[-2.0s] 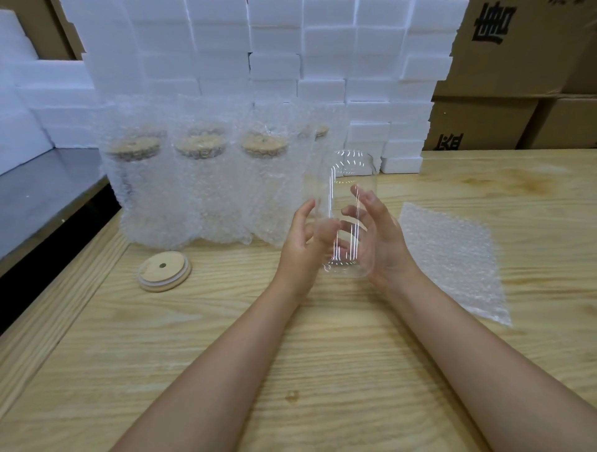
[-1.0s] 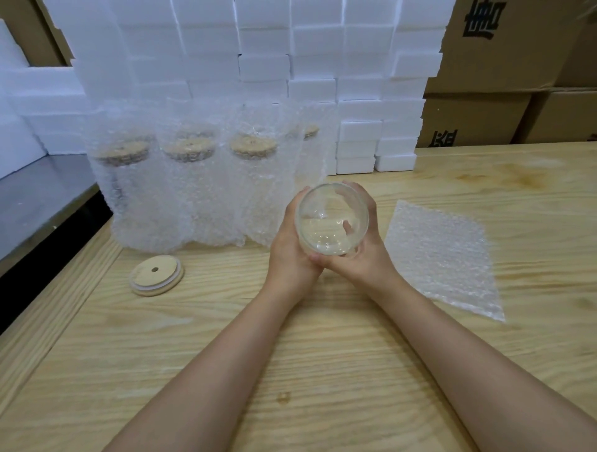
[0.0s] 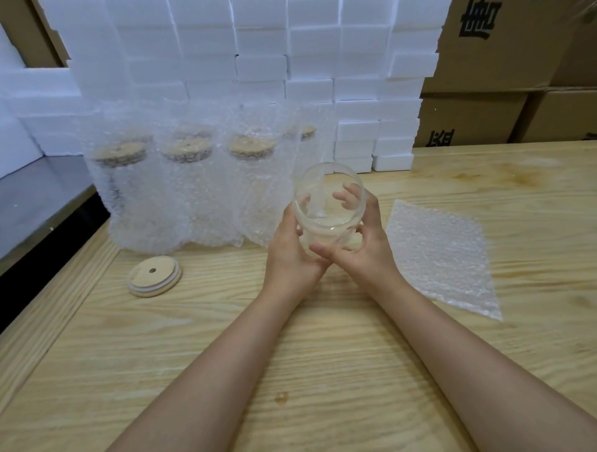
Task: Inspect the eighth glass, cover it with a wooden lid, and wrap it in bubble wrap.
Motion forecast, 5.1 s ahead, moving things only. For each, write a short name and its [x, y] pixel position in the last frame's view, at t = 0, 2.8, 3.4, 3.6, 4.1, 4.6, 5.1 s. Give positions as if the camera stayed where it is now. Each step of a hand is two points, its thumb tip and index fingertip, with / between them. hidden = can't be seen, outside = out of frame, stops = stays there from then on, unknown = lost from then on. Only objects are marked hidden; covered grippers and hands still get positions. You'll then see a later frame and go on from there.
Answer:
clear drinking glass: [329, 212] [323, 224] [337, 216] [343, 221] [332, 226] stops
round wooden lid: [154, 276] [154, 276] [154, 276] [154, 276] [188, 256] [224, 236] [322, 149]
left hand: [346, 246]/[311, 196] [331, 235]/[299, 188] [346, 264]/[311, 205] [261, 234]/[251, 238] [193, 260]/[168, 244] [246, 215]/[233, 219] [336, 141]/[311, 143]

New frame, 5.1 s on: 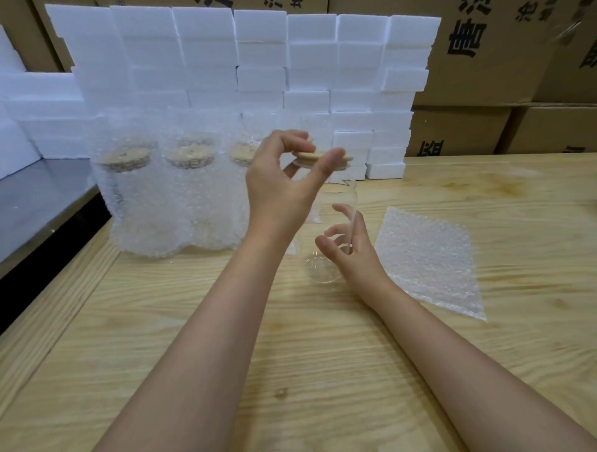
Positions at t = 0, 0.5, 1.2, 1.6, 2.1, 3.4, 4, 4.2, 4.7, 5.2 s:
clear drinking glass: [329, 228] [325, 231] [321, 229] [322, 219] [322, 219] [322, 219] [322, 219] [322, 219] [322, 219] [332, 215]
round wooden lid: [322, 159] [328, 178] [325, 172] [325, 172] [325, 172] [325, 172] [325, 172] [325, 172] [325, 172] [335, 169]
bubble wrap pouch: [431, 260] [431, 260] [431, 260] [427, 253] [407, 304] [358, 312] [354, 316] [352, 317] [352, 304] [349, 308]
left hand: [334, 151]/[311, 153] [340, 186]/[321, 181] [339, 246]/[290, 192] [327, 244]/[290, 202] [358, 253]/[343, 254] [343, 262]/[327, 276] [347, 268]/[340, 266] [344, 261]/[339, 258] [330, 263]/[330, 245] [334, 257]/[336, 248]
right hand: [314, 237]/[330, 203] [325, 218]/[352, 162] [361, 230]/[365, 184] [388, 257]/[388, 257] [360, 296]/[361, 290] [367, 274]/[372, 262] [362, 269]/[363, 265] [367, 275]/[357, 265] [373, 214]/[375, 197] [307, 198]/[334, 160]

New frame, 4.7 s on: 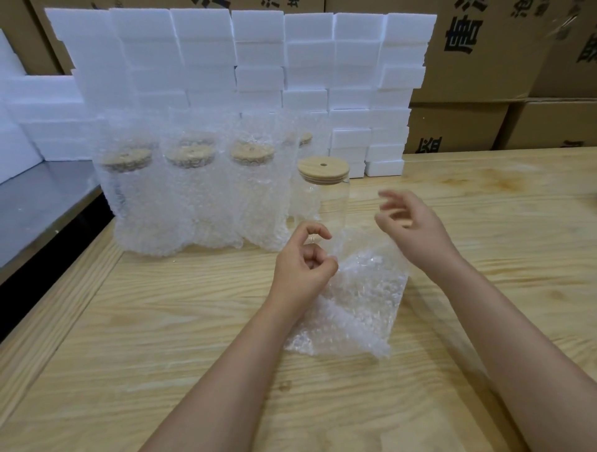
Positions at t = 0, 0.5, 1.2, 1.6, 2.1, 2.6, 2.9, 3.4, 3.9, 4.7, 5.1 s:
clear drinking glass: [322, 212] [332, 211] [395, 162] [401, 159] [378, 181] [372, 182] [379, 185] [360, 209] [361, 202] [343, 212] [342, 210]
round wooden lid: [324, 169] [334, 167] [439, 115] [452, 117] [420, 138] [399, 134] [401, 132] [367, 150] [375, 141] [350, 156] [349, 152]
bubble wrap pouch: [353, 298] [350, 302] [352, 285] [350, 294] [345, 295] [331, 304] [338, 312] [346, 272] [344, 248] [339, 233] [337, 231]
left hand: [331, 259]/[331, 242] [335, 253]/[336, 244] [321, 242]/[336, 226] [317, 239]/[338, 230] [321, 250]/[341, 254] [331, 241]/[321, 211] [361, 256]/[310, 200] [358, 231]/[318, 188] [346, 278]/[321, 218] [350, 271]/[334, 228] [344, 251]/[332, 221]
right hand: [372, 211]/[374, 194] [307, 195]/[333, 157] [412, 123]/[434, 113] [431, 114]/[436, 123] [394, 139]/[413, 139] [374, 150]/[401, 128] [382, 153]/[399, 129] [348, 178]/[364, 144] [354, 169]/[371, 137] [329, 182]/[344, 154] [333, 176]/[344, 146]

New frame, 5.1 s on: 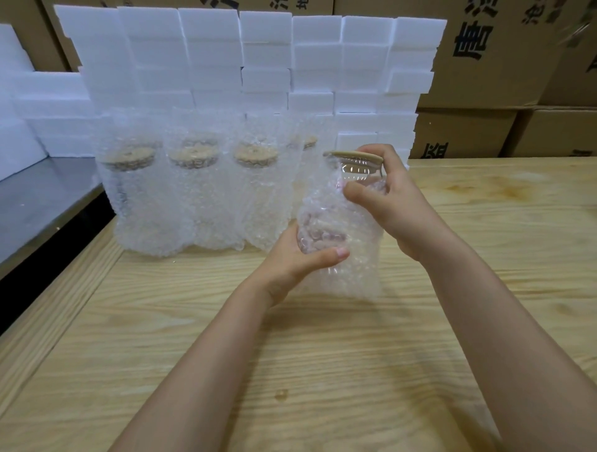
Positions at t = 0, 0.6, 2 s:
clear drinking glass: [345, 216] [339, 224] [363, 220]
round wooden lid: [354, 158] [347, 168] [368, 164]
bubble wrap pouch: [340, 238] [342, 222] [365, 218]
left hand: [346, 257]/[335, 226] [333, 267]/[335, 229] [336, 235]/[307, 192]
right hand: [337, 181]/[349, 151] [388, 174]/[395, 164] [350, 238]/[348, 216]

